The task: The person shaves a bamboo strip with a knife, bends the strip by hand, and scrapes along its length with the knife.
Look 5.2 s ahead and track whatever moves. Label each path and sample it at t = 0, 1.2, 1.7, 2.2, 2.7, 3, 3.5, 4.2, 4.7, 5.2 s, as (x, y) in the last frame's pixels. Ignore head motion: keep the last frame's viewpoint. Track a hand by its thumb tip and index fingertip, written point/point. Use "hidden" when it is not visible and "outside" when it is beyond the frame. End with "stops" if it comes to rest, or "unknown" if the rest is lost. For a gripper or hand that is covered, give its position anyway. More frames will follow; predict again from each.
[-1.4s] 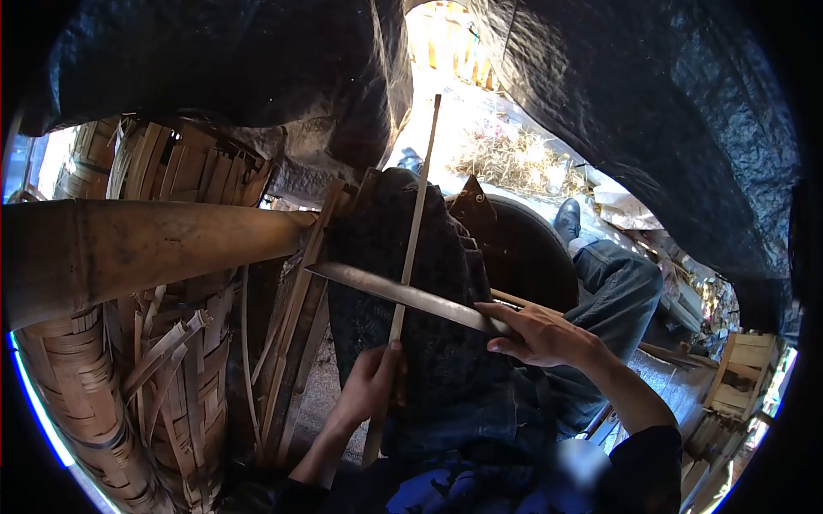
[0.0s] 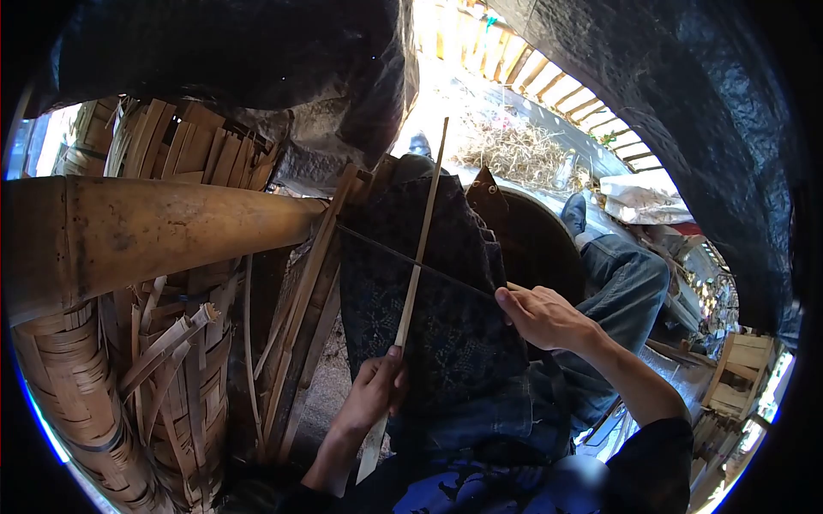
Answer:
long steel knife: (435, 274) (426, 273) (432, 281) (456, 302) (475, 307) (454, 296) (454, 286) (448, 275) (444, 285) (442, 298)
thin bamboo strip: (414, 280) (412, 286) (402, 297) (412, 290) (417, 285) (424, 298) (429, 276) (429, 286) (426, 289) (422, 278)
left hand: (392, 344)/(398, 385) (387, 346)/(390, 391) (380, 331)/(400, 359) (394, 333)/(408, 364) (397, 332)/(411, 365) (403, 334)/(413, 367) (411, 332)/(422, 363) (402, 346)/(405, 392) (400, 356)/(403, 401) (398, 346)/(416, 380)
right hand: (497, 291)/(509, 320) (477, 299)/(517, 309) (483, 319)/(507, 314) (494, 395)/(493, 340) (527, 401)/(538, 391) (545, 359)/(558, 352) (537, 338)/(552, 349) (530, 341)/(539, 327) (541, 332)/(547, 321) (541, 343)/(530, 310)

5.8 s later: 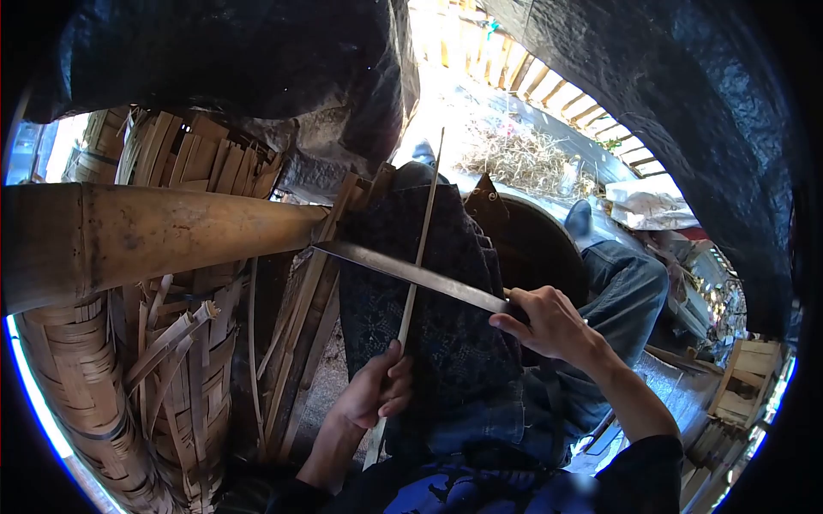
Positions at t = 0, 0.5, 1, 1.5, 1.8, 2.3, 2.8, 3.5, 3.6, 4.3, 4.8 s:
long steel knife: (431, 280) (430, 268) (418, 270) (427, 266) (435, 244) (427, 260) (426, 258) (429, 267) (431, 271) (424, 207) (416, 262)
thin bamboo strip: (411, 292) (413, 285) (410, 290) (407, 289) (409, 287) (405, 291) (413, 295) (405, 291) (409, 290) (419, 310) (413, 299)
left hand: (390, 339)/(393, 374) (392, 336)/(391, 370) (387, 352)/(386, 385) (385, 342)/(391, 378) (387, 323)/(396, 360) (389, 326)/(389, 363) (400, 332)/(401, 369) (394, 334)/(401, 370) (400, 334)/(406, 369) (404, 362)/(407, 397) (398, 348)/(399, 384)
right hand: (494, 323)/(515, 311) (482, 294)/(516, 315) (470, 297)/(504, 319) (471, 295)/(506, 308) (477, 280)/(509, 298) (470, 287)/(499, 310) (472, 285)/(502, 312) (480, 287)/(516, 316) (483, 295)/(519, 322) (460, 261)/(483, 263) (464, 290)/(499, 312)

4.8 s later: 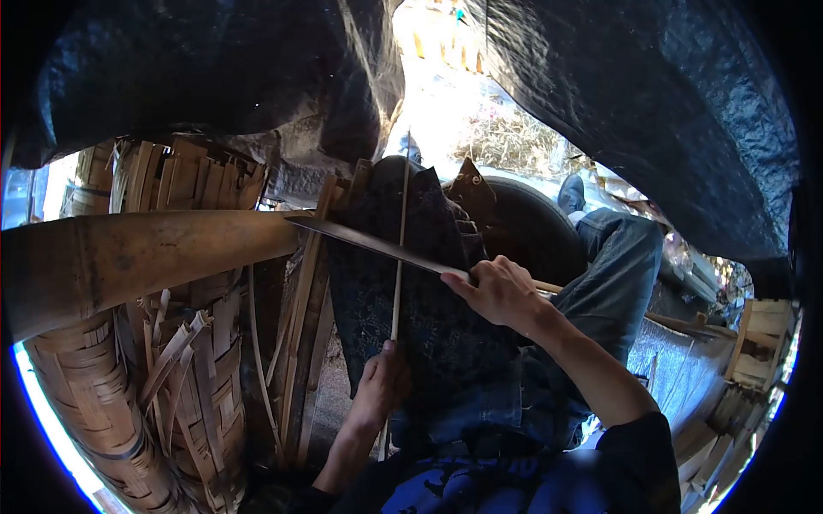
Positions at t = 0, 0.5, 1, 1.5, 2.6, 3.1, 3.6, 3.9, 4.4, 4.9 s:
long steel knife: (399, 253) (392, 191) (414, 186) (428, 266) (420, 156) (417, 191) (396, 220) (391, 211) (413, 144) (432, 186)
thin bamboo strip: (397, 289) (393, 301) (390, 287) (407, 294) (413, 307) (402, 287) (398, 305) (396, 308) (414, 321) (403, 290)
left hand: (387, 339)/(392, 375) (382, 373)/(389, 408) (390, 360)/(392, 387) (409, 353)/(399, 367) (410, 384)/(402, 401) (395, 351)/(401, 381) (387, 375)/(393, 409) (386, 388)/(391, 419) (389, 432)/(394, 456) (400, 363)/(400, 388)
right hand: (448, 276)/(489, 295) (465, 226)/(436, 206) (463, 226)/(465, 217) (476, 292)/(523, 293) (437, 182)/(465, 208) (476, 226)/(512, 265) (447, 243)/(486, 263) (437, 235)/(470, 250) (433, 167)/(458, 202) (488, 224)/(518, 261)

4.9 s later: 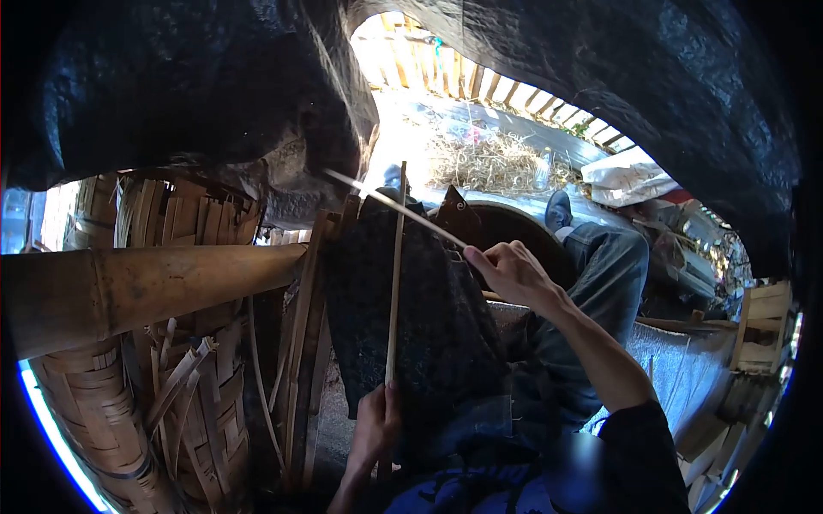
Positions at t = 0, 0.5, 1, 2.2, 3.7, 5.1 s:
long steel knife: (414, 216) (398, 257) (398, 267) (402, 255) (400, 291) (381, 289)
thin bamboo strip: (393, 315) (386, 313) (389, 320) (395, 298) (402, 305) (386, 313)
left hand: (394, 382)/(396, 406) (383, 359)/(388, 380) (390, 370)/(387, 387) (384, 317)/(400, 340) (404, 333)/(396, 341) (380, 337)/(395, 359)
right hand: (468, 248)/(501, 280) (445, 278)/(485, 295) (439, 284)/(480, 298) (458, 282)/(494, 311) (455, 315)/(491, 330) (436, 310)/(475, 331)

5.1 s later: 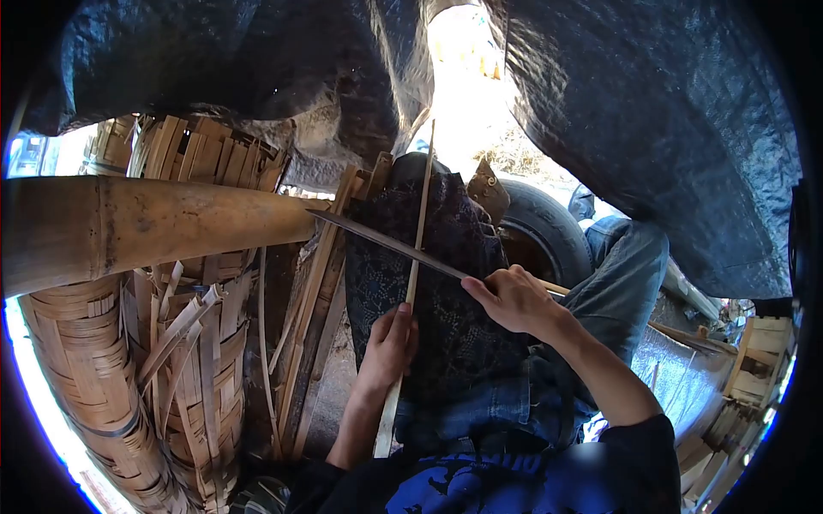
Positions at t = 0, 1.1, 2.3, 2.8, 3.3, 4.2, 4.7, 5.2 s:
long steel knife: (409, 252) (409, 179) (418, 176) (407, 145) (410, 139) (423, 182) (431, 211) (440, 142)
thin bamboo strip: (413, 278) (410, 280) (415, 286) (414, 296) (417, 292) (425, 280) (420, 284) (418, 290)
left hand: (405, 302)/(416, 327) (400, 312)/(412, 336) (398, 338)/(412, 361) (395, 363)/(408, 386) (397, 360)/(409, 379) (414, 349)/(419, 369) (403, 335)/(412, 357) (406, 350)/(412, 373)
right hand: (466, 280)/(500, 307) (470, 209)/(471, 191) (488, 205)/(456, 196) (476, 174)/(443, 162) (469, 174)/(447, 160) (537, 207)/(556, 239) (479, 242)/(509, 270) (480, 181)/(503, 219)

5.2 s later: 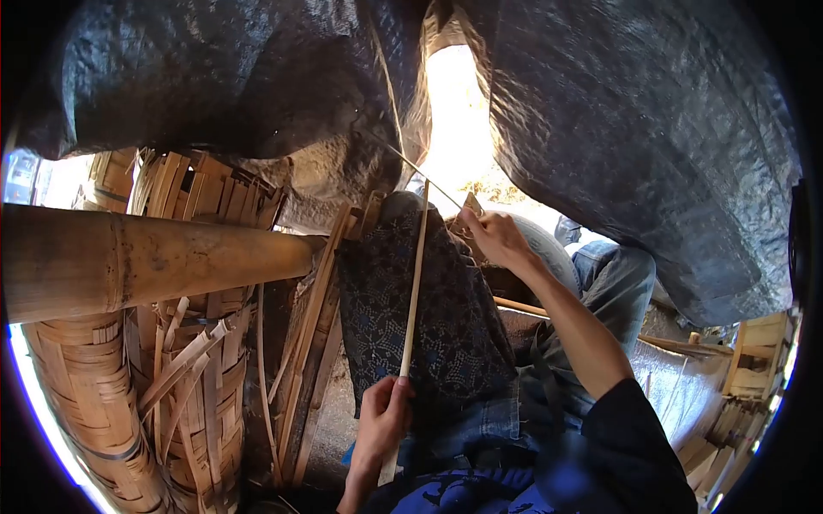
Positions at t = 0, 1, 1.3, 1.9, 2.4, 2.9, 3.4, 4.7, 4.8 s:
long steel knife: (428, 181) (438, 229) (420, 309) (405, 292) (403, 281) (403, 268) (397, 265) (433, 213) (443, 218)
thin bamboo strip: (411, 321) (414, 315) (424, 307) (426, 335) (405, 306) (402, 303) (405, 317) (390, 330) (398, 327)
left hand: (403, 378)/(409, 398) (411, 355)/(413, 375) (422, 349)/(416, 357) (425, 361)/(419, 374) (403, 318)/(403, 331) (403, 311)/(405, 325) (402, 329)/(404, 341) (388, 402)/(395, 422) (394, 383)/(401, 402)
right hand: (466, 217)/(490, 251) (488, 269)/(511, 296) (473, 330)/(500, 342) (455, 320)/(487, 330) (454, 307)/(476, 305) (447, 296)/(482, 306) (442, 297)/(476, 304) (464, 233)/(484, 264) (479, 239)/(499, 279)

